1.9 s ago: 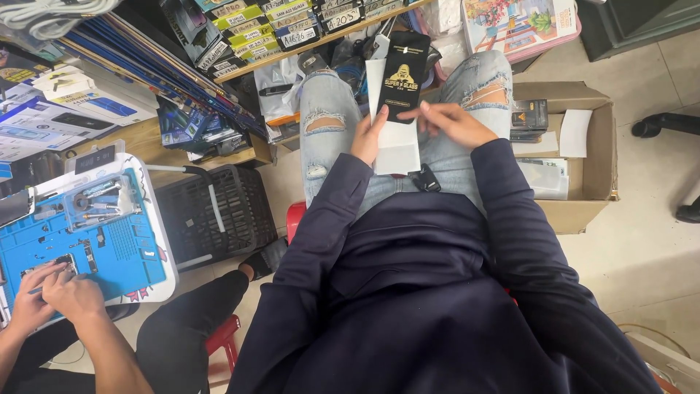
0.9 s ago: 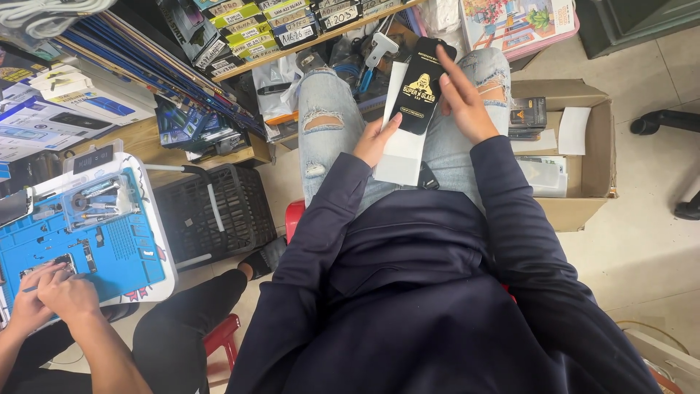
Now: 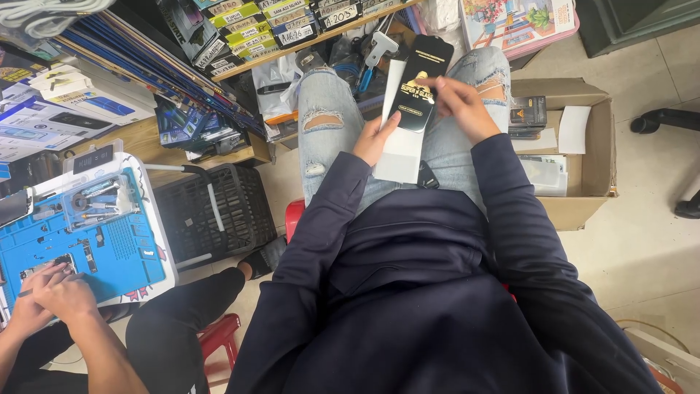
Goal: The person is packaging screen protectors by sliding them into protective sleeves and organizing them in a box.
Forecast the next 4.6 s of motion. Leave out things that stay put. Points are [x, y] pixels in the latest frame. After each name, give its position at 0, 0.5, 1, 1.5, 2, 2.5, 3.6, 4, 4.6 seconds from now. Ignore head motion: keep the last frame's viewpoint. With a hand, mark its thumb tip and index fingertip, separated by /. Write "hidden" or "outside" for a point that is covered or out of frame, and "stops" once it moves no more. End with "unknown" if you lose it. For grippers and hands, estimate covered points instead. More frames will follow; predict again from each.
black screen protector with gold logo: [420, 83] [425, 88] [417, 80] [429, 91] [414, 80] [428, 91] [416, 80] [426, 86] [405, 75]
left hand: [407, 107]/[407, 130] [402, 118]/[408, 129] [396, 113]/[387, 133] [410, 120]/[402, 143] [397, 109]/[394, 134] [404, 120]/[409, 133] [396, 113]/[404, 124] [401, 117]/[411, 123] [391, 107]/[391, 131]
right hand: [438, 80]/[419, 80] [437, 81]/[434, 50] [417, 102]/[399, 97] [438, 74]/[439, 44] [409, 111]/[395, 109] [458, 63]/[449, 41] [440, 81]/[420, 79] [453, 70]/[468, 31] [409, 109]/[399, 84]

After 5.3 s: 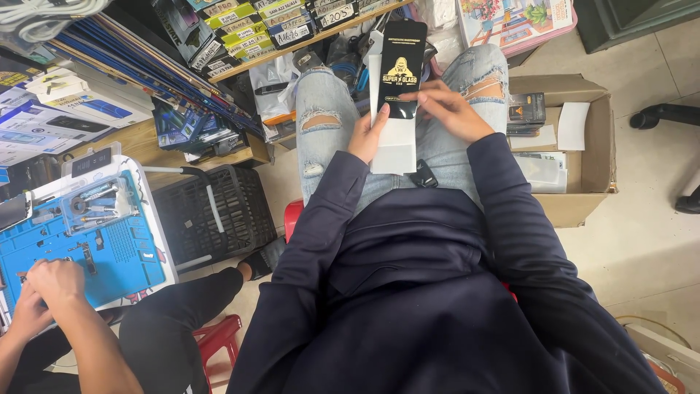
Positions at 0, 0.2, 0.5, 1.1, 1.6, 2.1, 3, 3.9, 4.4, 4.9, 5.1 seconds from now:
black screen protector with gold logo: [400, 70] [410, 76] [423, 89] [409, 78] [418, 82] [426, 93] [427, 90] [394, 68] [421, 84] [418, 82] [416, 81]
white protective sleeve: [394, 138] [396, 142] [399, 151] [395, 143] [398, 147] [401, 154] [400, 152] [392, 136] [399, 148] stops
left hand: [390, 106]/[392, 128] [393, 111]/[402, 117] [401, 119]/[400, 136] [397, 111]/[393, 135] [402, 117]/[396, 140] [406, 125]/[401, 142] [403, 121]/[397, 140] [389, 101]/[390, 127] [401, 120]/[399, 136] [399, 118]/[403, 130] [397, 118]/[403, 129]
right hand: [420, 95]/[405, 95] [437, 79]/[420, 70] [438, 76]/[444, 40] [408, 109]/[391, 100] [421, 82]/[398, 92] [445, 69]/[446, 39] [458, 61]/[450, 36] [410, 108]/[395, 107] [440, 73]/[431, 49] [411, 108]/[392, 90] [406, 115]/[388, 110]

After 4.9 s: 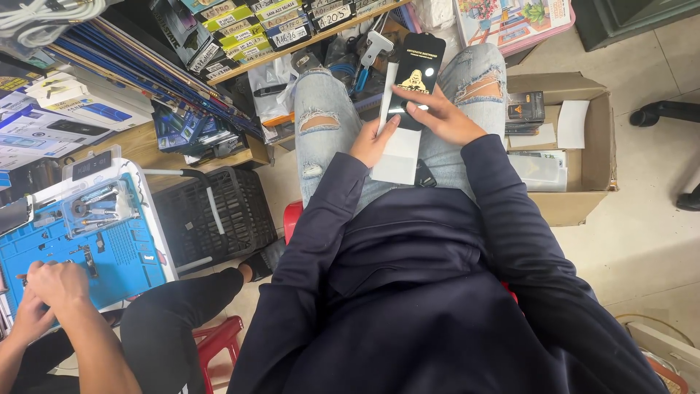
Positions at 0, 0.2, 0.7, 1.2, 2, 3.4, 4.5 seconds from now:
black screen protector with gold logo: [416, 81] [413, 80] [424, 89] [413, 80] [395, 70] [419, 84] [414, 81]
left hand: [397, 118]/[402, 129] [395, 118]/[401, 129] [402, 124]/[392, 142] [394, 116]/[397, 131] [389, 107]/[393, 121] [403, 123]/[403, 139] [403, 118]/[398, 139]
right hand: [408, 108]/[390, 90] [404, 115]/[386, 110] [435, 73]/[417, 64] [419, 92]/[419, 55] [406, 106]/[396, 114] [437, 71]/[443, 37] [406, 94]/[393, 106]

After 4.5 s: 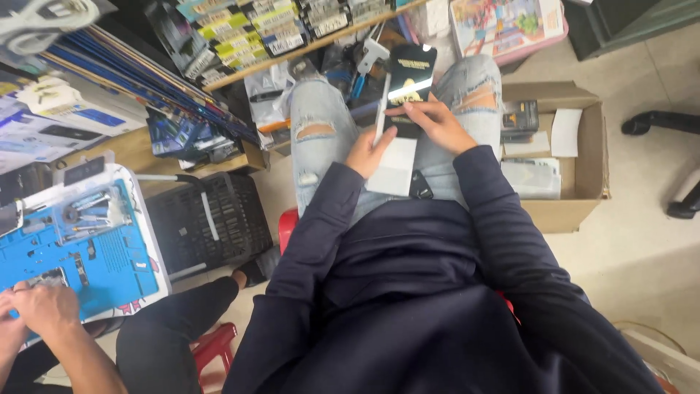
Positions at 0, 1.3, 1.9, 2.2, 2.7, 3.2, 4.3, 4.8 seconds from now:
black screen protector with gold logo: [409, 90] [386, 73] [408, 84] [413, 87] [412, 92] [448, 59] [443, 60] [437, 66]
white protective sleeve: [393, 160] [385, 144] [389, 153] [389, 154] [390, 141] [396, 147] stops
left hand: [397, 126]/[392, 147] [377, 116]/[384, 124] [390, 125]/[380, 142] [399, 130]/[401, 133] [382, 117]/[389, 113] [393, 127]/[402, 126] stops
right hand: [400, 103]/[388, 115] [396, 122]/[380, 110] [437, 79]/[448, 49] [420, 93]/[418, 78] [420, 97]/[420, 85] [452, 73]/[462, 52] [447, 75]/[460, 49] [442, 80]/[450, 53]

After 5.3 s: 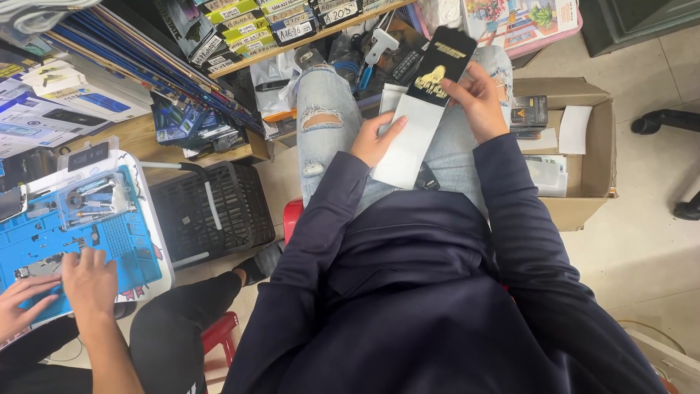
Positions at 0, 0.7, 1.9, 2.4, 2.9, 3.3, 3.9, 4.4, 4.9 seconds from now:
black screen protector with gold logo: [440, 68] [423, 83] hidden hidden hidden hidden hidden hidden hidden
white protective sleeve: [408, 141] [405, 139] [440, 90] [604, 115] [557, 174] [549, 168] stops
stack of white sleeves: [389, 103] [386, 103] [396, 148] [405, 134] [407, 135] [405, 135] [394, 127] [400, 130] [404, 135]
left hand: [404, 119]/[412, 121] [400, 116]/[409, 116] [402, 116]/[402, 120] [401, 113]/[413, 122] [402, 112]/[416, 121] [399, 124]/[412, 109] [396, 116]/[394, 99] [405, 128]/[405, 117] [412, 137]/[412, 125]
right hand: [443, 83]/[445, 62] [433, 89]/[436, 67] [440, 94]/[438, 80] [607, 119]/[611, 108] [560, 178]/[558, 178] [541, 129]/[539, 127] [409, 101]/[412, 95] [416, 95]/[417, 77] [426, 85]/[422, 95]

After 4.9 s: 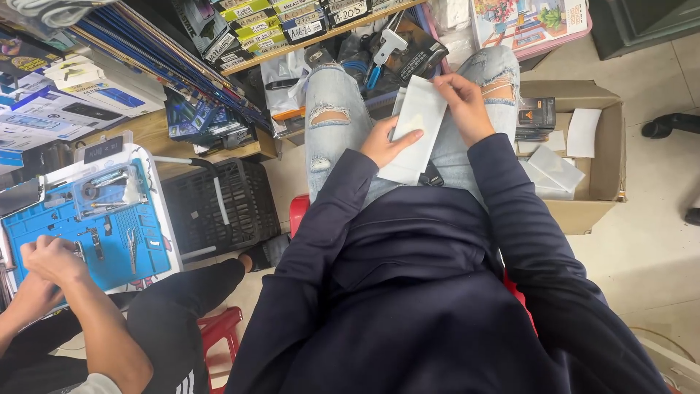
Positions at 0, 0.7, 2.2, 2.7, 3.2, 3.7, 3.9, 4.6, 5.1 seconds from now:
stack of white sleeves: [413, 130] [415, 133] [406, 146] [406, 148] [398, 133] [404, 143] [405, 148] [401, 141] [405, 148]
black screen protector with gold logo: hidden hidden [438, 87] [430, 86] [401, 68] [425, 80] [431, 85] [416, 73] [430, 86]
left hand: [421, 133]/[422, 121] [422, 135]/[424, 127] [415, 125]/[419, 127] [413, 125]/[416, 130] [404, 107]/[402, 123] [409, 121]/[413, 126] [414, 126]/[416, 131] [411, 116]/[406, 129] [413, 125]/[417, 130]
right hand: [436, 81]/[432, 91] [432, 89]/[442, 95] [463, 67]/[458, 75] [450, 74]/[458, 44] [406, 109]/[393, 96] [453, 69]/[441, 51] [462, 65]/[465, 35] [412, 115]/[393, 108] [459, 64]/[447, 45]

